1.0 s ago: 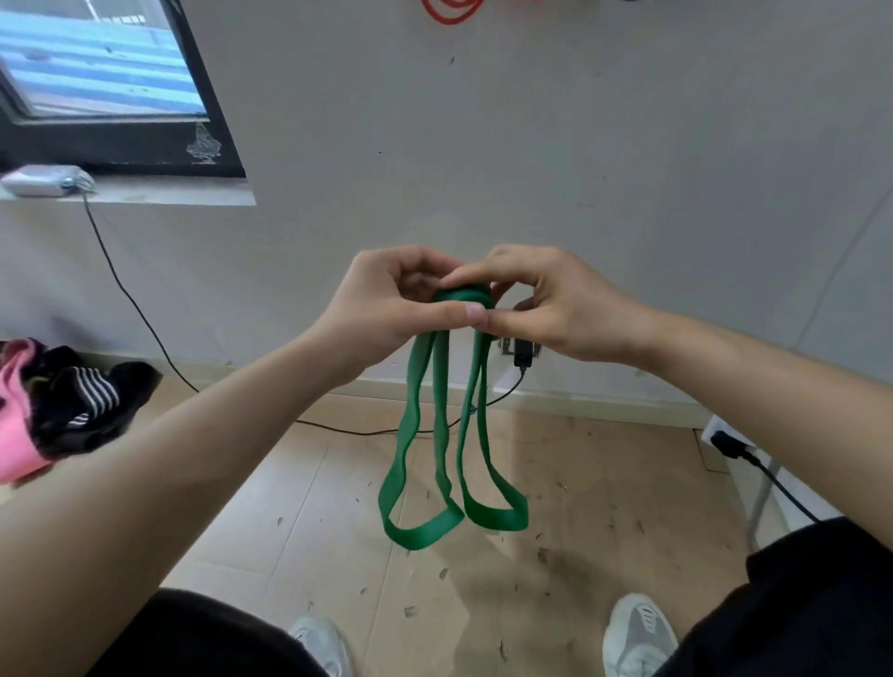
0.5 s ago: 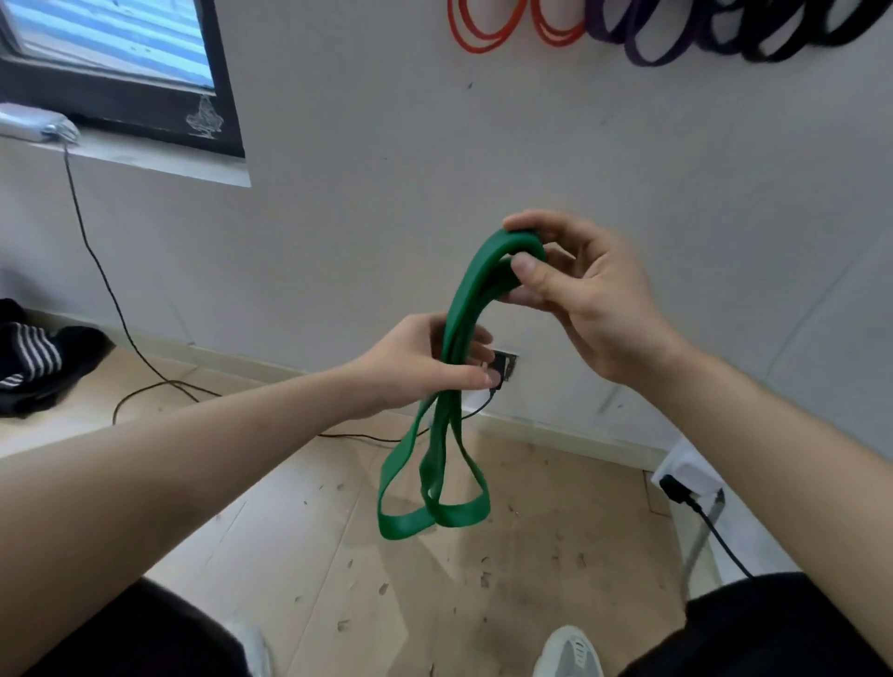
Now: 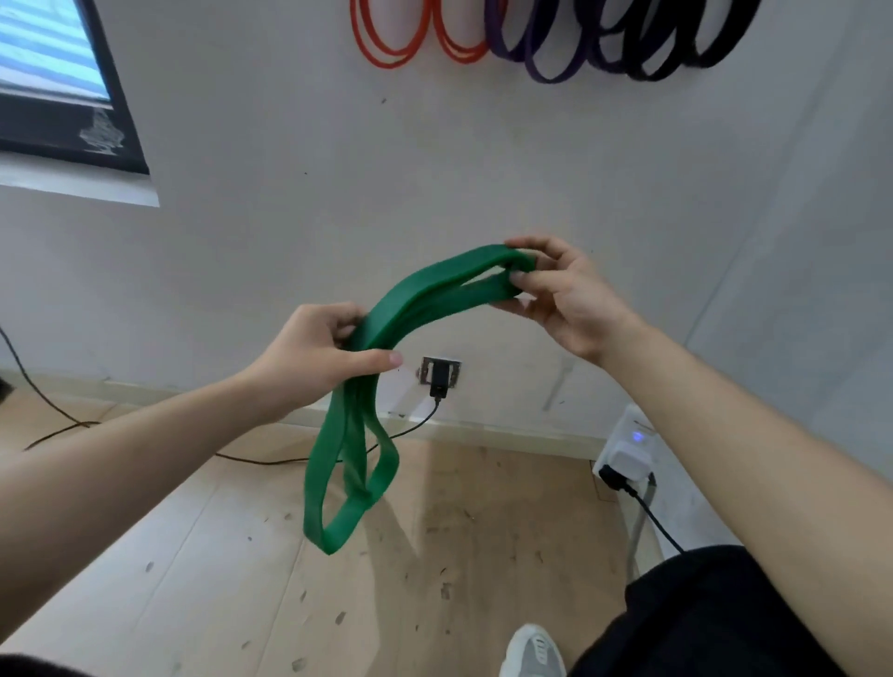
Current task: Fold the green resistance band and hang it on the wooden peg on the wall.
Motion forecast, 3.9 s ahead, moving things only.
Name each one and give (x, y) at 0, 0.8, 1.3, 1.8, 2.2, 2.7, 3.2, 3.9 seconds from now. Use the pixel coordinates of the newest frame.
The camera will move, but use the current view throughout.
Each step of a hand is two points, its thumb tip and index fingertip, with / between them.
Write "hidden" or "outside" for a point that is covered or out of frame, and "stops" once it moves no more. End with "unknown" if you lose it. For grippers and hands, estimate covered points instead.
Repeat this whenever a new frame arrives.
green resistance band: (380, 349) (379, 388) (390, 330) (383, 371) (370, 337) (347, 122) outside outside
left hand: (400, 361)/(390, 340) (396, 396)/(394, 369) (412, 347)/(396, 334) (412, 331)/(408, 318) (376, 280)/(374, 257) (347, 74)/outside outside outside
right hand: (511, 283)/(507, 252) (398, 371)/(392, 343) (475, 248)/(470, 239) (436, 382)/(413, 348) (392, 285)/(390, 250) outside outside outside

